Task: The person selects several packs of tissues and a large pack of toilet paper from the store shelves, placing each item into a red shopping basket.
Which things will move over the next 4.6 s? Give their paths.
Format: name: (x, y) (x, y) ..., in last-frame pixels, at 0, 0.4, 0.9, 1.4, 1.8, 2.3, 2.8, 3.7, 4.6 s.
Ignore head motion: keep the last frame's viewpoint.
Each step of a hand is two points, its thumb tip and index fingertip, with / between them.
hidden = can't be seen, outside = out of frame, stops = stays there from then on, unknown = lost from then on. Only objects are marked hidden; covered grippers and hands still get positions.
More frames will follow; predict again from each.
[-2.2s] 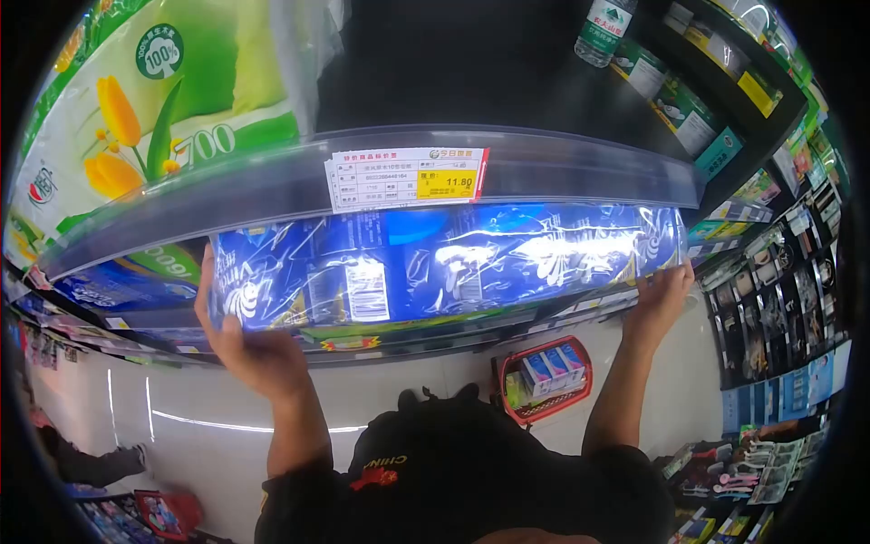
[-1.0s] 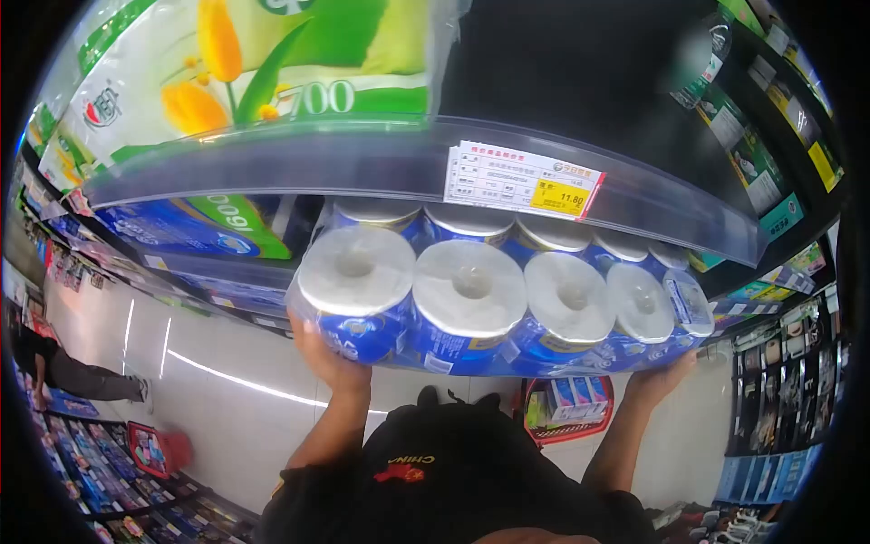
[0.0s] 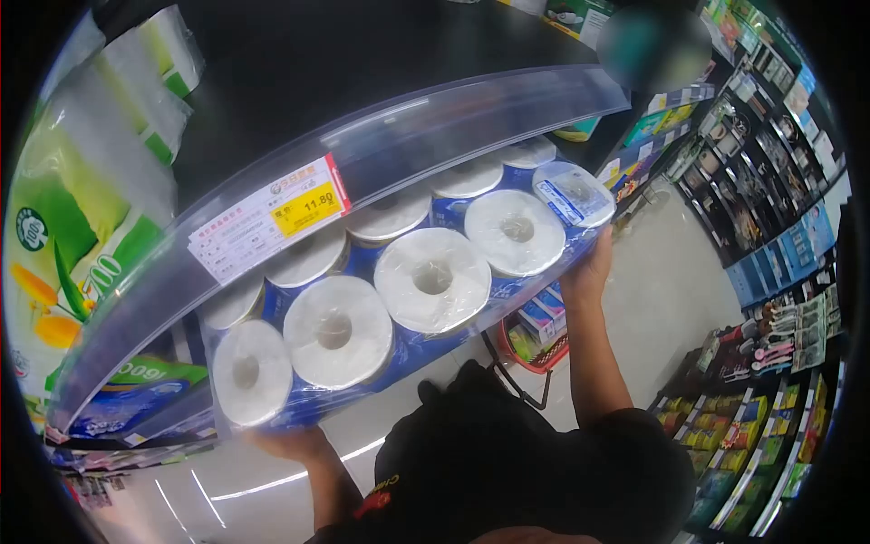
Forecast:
large blue Vinda toilet paper pack: (401, 279) (406, 275) (409, 270) (410, 271) (411, 273) (412, 272) (411, 273) (414, 267) (434, 259)
left hand: (286, 394)/(243, 407) (285, 391)/(245, 405) (263, 401)/(244, 398) (270, 397)/(247, 398) (276, 393)/(246, 401) (275, 394)/(243, 398) (267, 397)/(240, 397) (265, 393)/(239, 394) (242, 413)/(236, 388)
right hand: (609, 227)/(590, 207) (608, 223)/(588, 206) (601, 216)/(586, 201) (600, 215)/(587, 200) (599, 216)/(587, 202) (599, 216)/(585, 202) (598, 216)/(585, 202) (596, 219)/(584, 205) (588, 223)/(576, 208)

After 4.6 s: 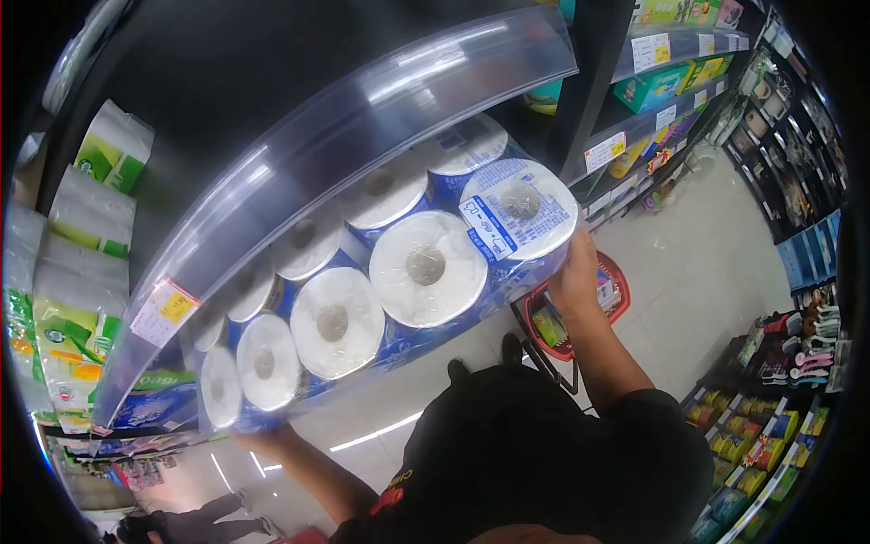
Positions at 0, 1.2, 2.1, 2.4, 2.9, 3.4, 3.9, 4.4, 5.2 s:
left hand: (224, 414)/(225, 392) (221, 412)/(221, 389) (228, 406)/(224, 391) (245, 395)/(225, 394) (235, 404)/(227, 392) (221, 410)/(221, 388) (221, 412)/(221, 388) (221, 412)/(222, 389) (228, 408)/(222, 392)

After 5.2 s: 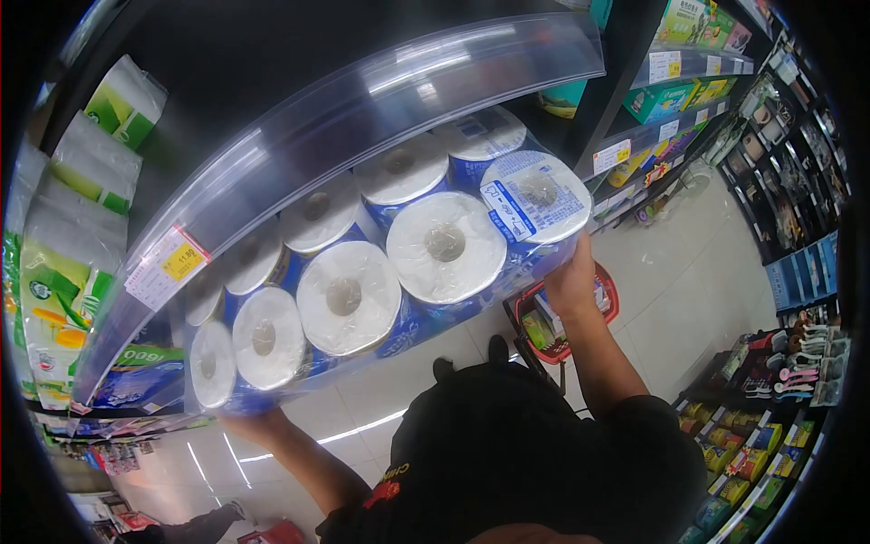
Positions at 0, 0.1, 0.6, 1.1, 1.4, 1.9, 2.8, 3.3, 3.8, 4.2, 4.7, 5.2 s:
large blue Vinda toilet paper pack: (372, 267) (372, 267) (373, 265) (372, 264) (369, 279) (326, 271) (307, 243) (309, 237) (312, 227) (319, 233) (335, 231) (335, 231)
left hand: (217, 389)/(212, 371) (215, 390)/(213, 371) (209, 393)/(210, 369) (207, 391)/(210, 370) (194, 399)/(195, 375) (164, 413)/(162, 389) (160, 368)/(155, 345) (161, 329)/(155, 314) (177, 315)/(185, 303) (176, 331)/(185, 314) (187, 330)/(191, 323) (273, 377)/(266, 362)
right hand: (579, 224)/(553, 209) (578, 224)/(553, 208) (580, 223)/(555, 209) (583, 223)/(560, 209) (598, 216)/(573, 194) (625, 186)/(597, 182) (559, 159)/(547, 144) (515, 137)/(527, 115) (479, 158)/(483, 153) (494, 178)/(495, 176) (508, 201)/(520, 162) (507, 295)/(517, 277)

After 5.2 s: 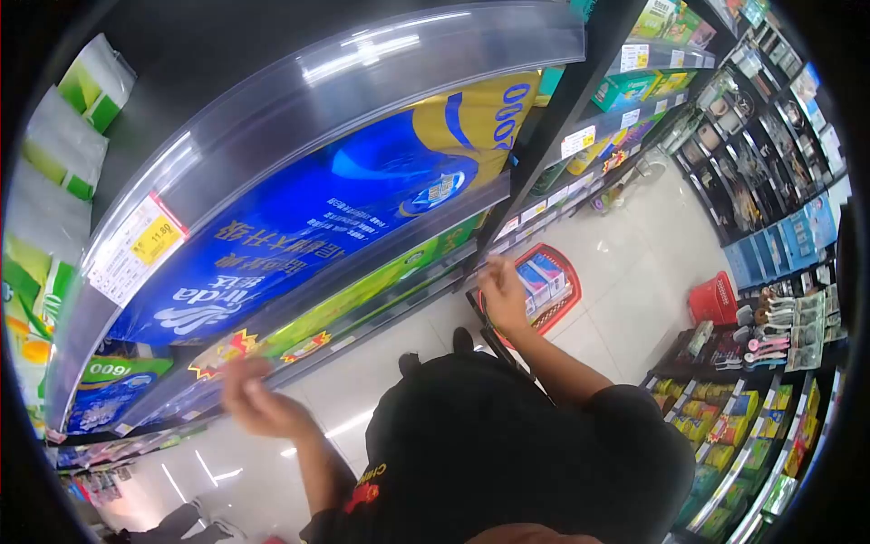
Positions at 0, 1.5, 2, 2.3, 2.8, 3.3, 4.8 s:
red shopping basket with black pull handle: (537, 292) (533, 302) (542, 301) (542, 300) (527, 316) (516, 326) (496, 327)
left hand: (251, 377)/(242, 362) (360, 409)/(362, 413) (410, 415)/(411, 418) (412, 434)/(413, 438) (388, 444)/(391, 446) (369, 486)/(374, 486) (340, 474)/(343, 473)
right hand: (480, 278)/(488, 261) (472, 360)/(488, 338) (491, 371)/(503, 346) (486, 376)/(498, 352) (465, 388)/(479, 354) (453, 399)/(460, 377) (421, 382)/(425, 376)

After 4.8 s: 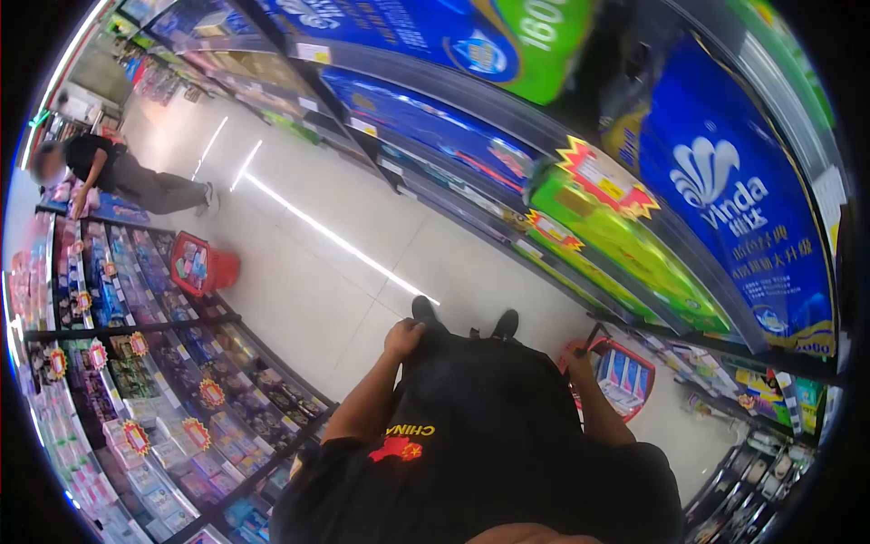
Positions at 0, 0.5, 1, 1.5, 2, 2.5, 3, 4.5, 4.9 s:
red shopping basket with black pull handle: (614, 381) (575, 372) (536, 330) (514, 296) (493, 266) (434, 247) (377, 214) hidden (245, 133)
left hand: (421, 325)/(418, 324) (336, 300)/(338, 303) (322, 299)/(324, 304) (282, 227)/(285, 236) (294, 197)/(297, 203) (246, 203)/(250, 211) (235, 210)/(239, 218) (205, 140)/(208, 145) (188, 153)/(191, 159)
right hand: (563, 352)/(568, 352) (513, 346)/(519, 343) (464, 309)/(467, 301) (440, 251)/(442, 246) (435, 252)/(436, 246) (382, 234)/(388, 233) (333, 214)/(342, 208) (268, 125)/(277, 129) (240, 120)/(248, 123)

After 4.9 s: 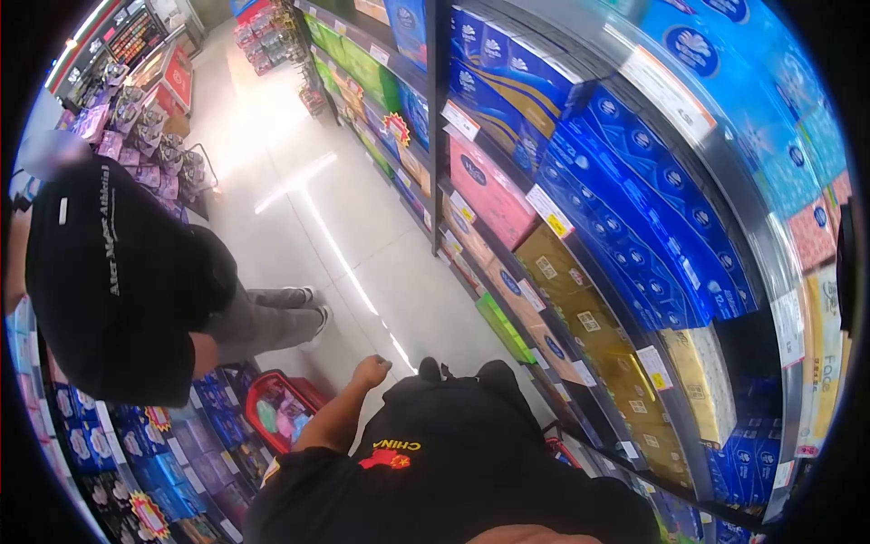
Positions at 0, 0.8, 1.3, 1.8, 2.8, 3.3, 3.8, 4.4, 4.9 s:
red shopping basket with black pull handle: (560, 452) hidden hidden (452, 314) (403, 242) (376, 214) (385, 241) (392, 259) (392, 259)
blue, pink and white tissue multipack: (388, 209) (388, 209) (388, 209) (388, 209) (388, 209) (388, 209) (388, 209) (388, 209) (407, 232)
left hand: (390, 363)/(386, 365) (357, 253)/(353, 261) (370, 215)/(369, 220) (316, 173)/(313, 181) outside (362, 11)/(363, 14) (362, 12)/(361, 17) (363, 12)/(361, 17) (354, 8)/outside
right hand: (525, 386)/(527, 388) (479, 275)/(483, 285) (457, 243)/(461, 258) (417, 218)/(416, 236) (379, 168)/(375, 189) (339, 137)/(337, 151) (349, 163)/(348, 169) (379, 258)/(374, 262) (411, 283)/(408, 288)

